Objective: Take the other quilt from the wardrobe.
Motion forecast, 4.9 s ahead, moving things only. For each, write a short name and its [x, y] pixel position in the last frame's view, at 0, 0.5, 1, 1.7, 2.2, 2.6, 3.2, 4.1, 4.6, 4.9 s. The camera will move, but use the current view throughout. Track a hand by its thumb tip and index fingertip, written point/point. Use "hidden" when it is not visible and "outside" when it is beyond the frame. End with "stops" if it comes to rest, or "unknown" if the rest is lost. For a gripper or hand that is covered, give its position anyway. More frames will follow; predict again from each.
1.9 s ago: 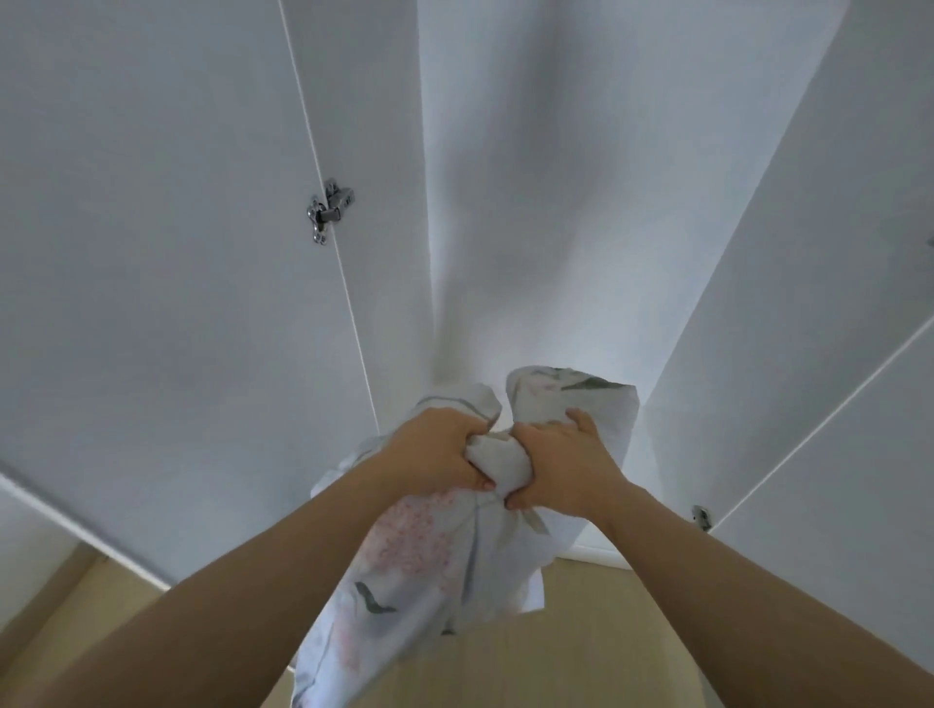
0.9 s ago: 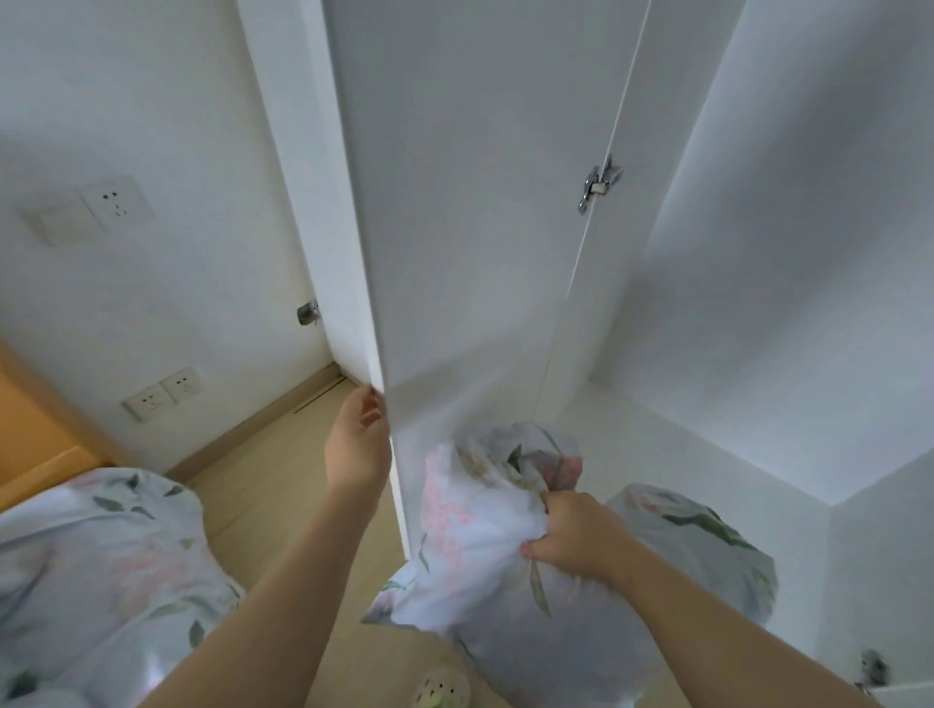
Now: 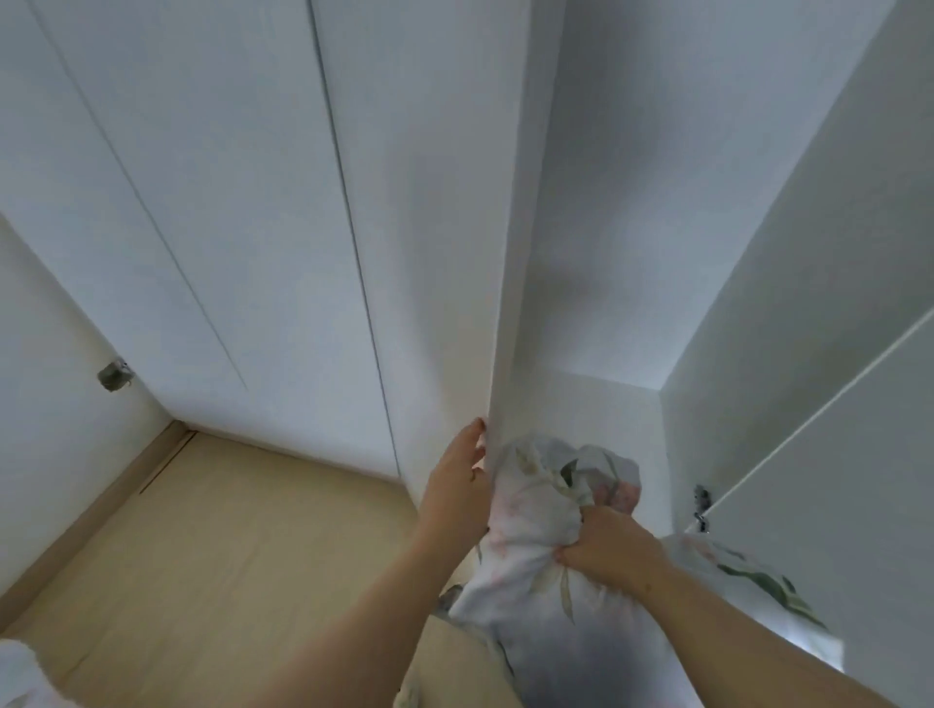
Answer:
floral pillow-like quilt: [584, 613] [679, 610] [660, 561] [666, 537] [683, 583] [785, 667] outside [651, 593] [551, 447] [536, 403]
white wardrobe door: [426, 248] [486, 218] [499, 203] [480, 166] stops
white wardrobe door: [854, 511] [854, 511] [854, 511] [854, 511] [854, 511] [854, 511] outside outside [886, 210] [863, 168]
left hand: [470, 466]/[481, 415] [616, 369]/[573, 311] [643, 350]/[594, 290] [627, 369]/[636, 305] [677, 518]/[676, 480] [813, 594]/[794, 565] [897, 688]/[873, 654] [671, 523]/[666, 495] [564, 391]/[551, 384] [539, 360]/[519, 349]
right hand: [552, 546]/[554, 541] [657, 536]/[665, 520] [650, 492]/[662, 498] [655, 484]/[664, 486] [674, 521]/[689, 518] [856, 598]/[898, 613] outside [796, 447]/[833, 495] [663, 287]/[660, 306] [651, 260]/[645, 276]

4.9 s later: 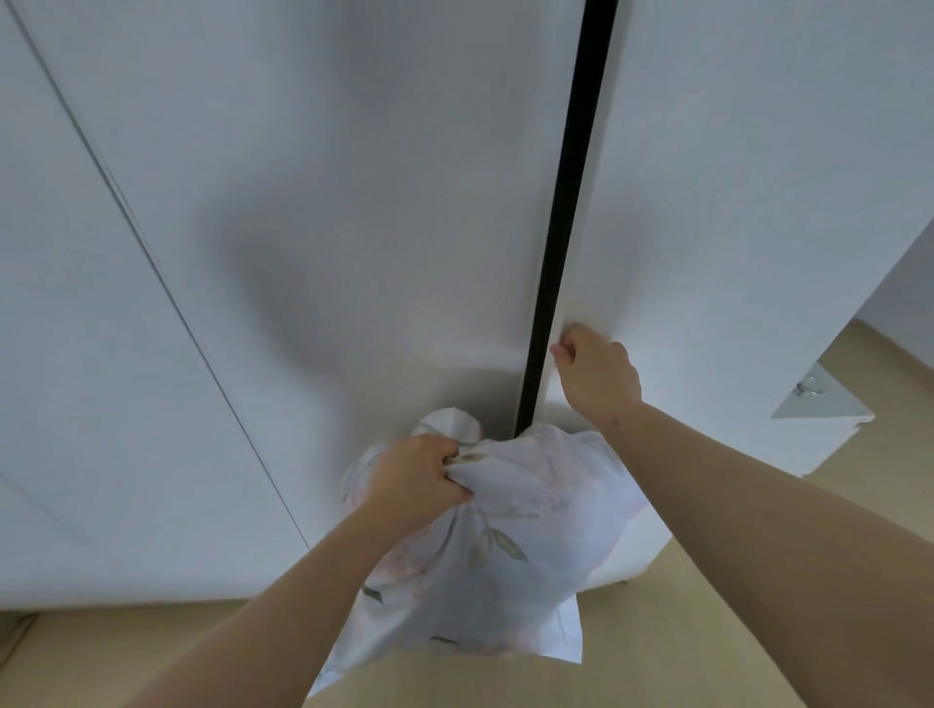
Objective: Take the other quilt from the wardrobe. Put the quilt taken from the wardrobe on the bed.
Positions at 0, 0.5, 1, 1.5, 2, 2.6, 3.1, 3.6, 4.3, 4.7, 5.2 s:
floral pillow-like quilt: [482, 547] [482, 516] [493, 513] [598, 551] [909, 688] outside outside outside hidden hidden hidden
white wardrobe door: [730, 219] [702, 234] [684, 279] [684, 279] [684, 279] hidden hidden hidden hidden hidden hidden
left hand: [472, 482]/[447, 485] [464, 457]/[441, 458] [481, 450]/[464, 454] [607, 495]/[587, 477] [914, 615]/[896, 579] outside outside outside unknown
right hand: [564, 339]/[562, 357] [574, 348]/[545, 327] [534, 369]/[514, 364] [642, 547]/[658, 518] outside outside outside unknown

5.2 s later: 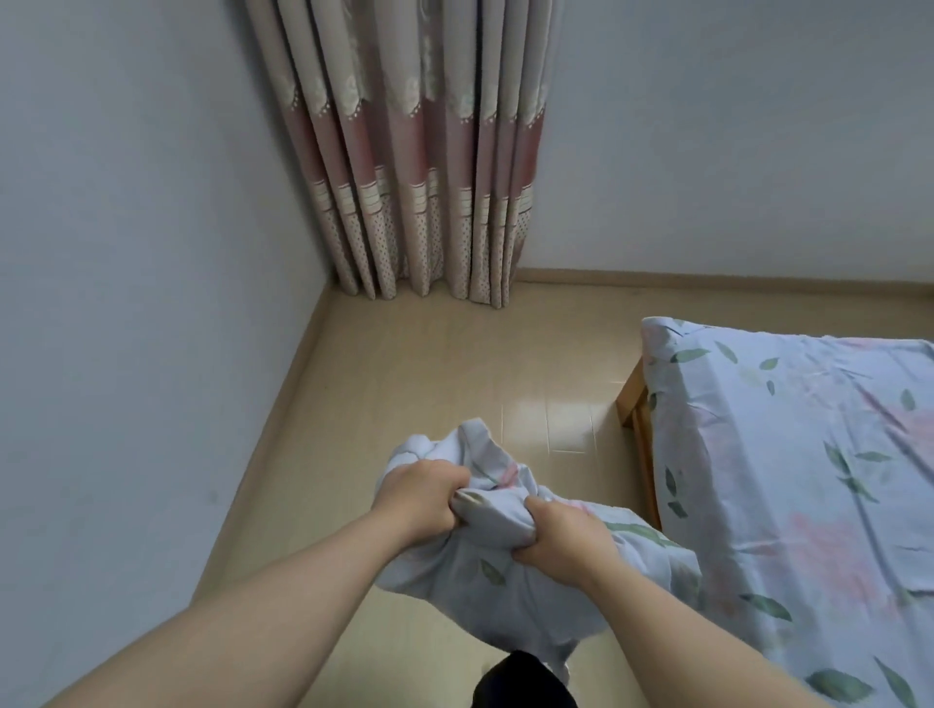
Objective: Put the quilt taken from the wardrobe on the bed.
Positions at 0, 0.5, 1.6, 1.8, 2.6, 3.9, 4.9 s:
floral pillow-like quilt: [511, 562] [587, 284] [759, 154] [816, 151] outside outside outside
left hand: [462, 497]/[455, 498] [545, 257]/[541, 251] [750, 131]/[750, 127] [811, 127]/[811, 116] outside outside outside
right hand: [515, 541]/[525, 519] [590, 278]/[607, 265] [771, 155]/[775, 154] [829, 157]/[835, 155] outside outside outside

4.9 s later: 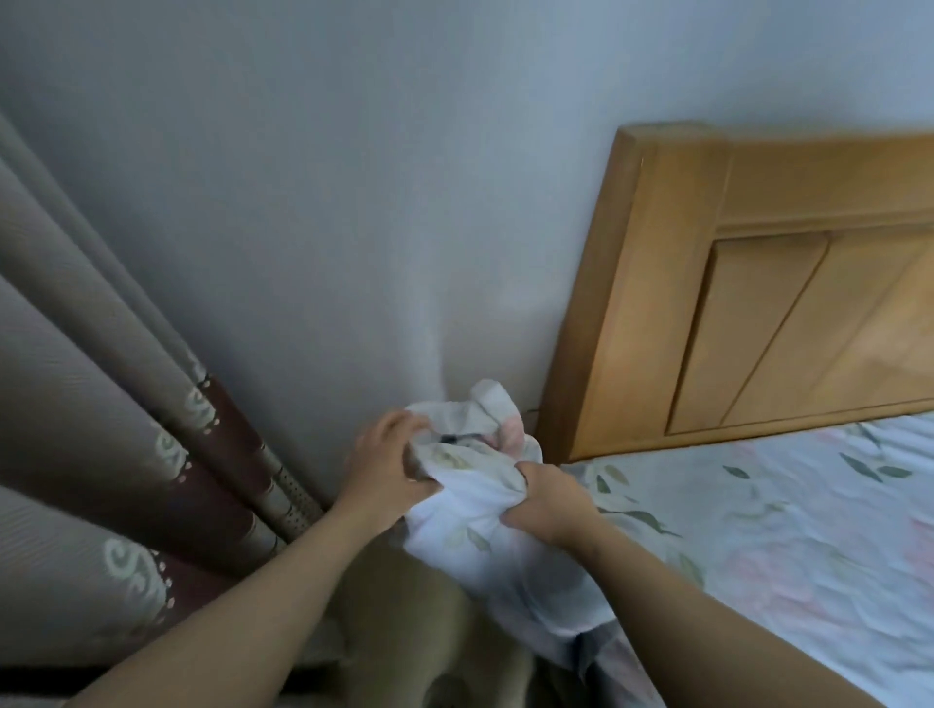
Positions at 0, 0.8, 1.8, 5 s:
floral pillow-like quilt: [518, 555] [507, 494] [580, 469] [920, 532]
left hand: [436, 479]/[425, 423] [422, 384]/[400, 376] [515, 414]/[501, 380] [791, 479]/[778, 463]
right hand: [503, 512]/[507, 489] [511, 354]/[534, 342] [630, 330]/[632, 337] [921, 643]/[919, 645]

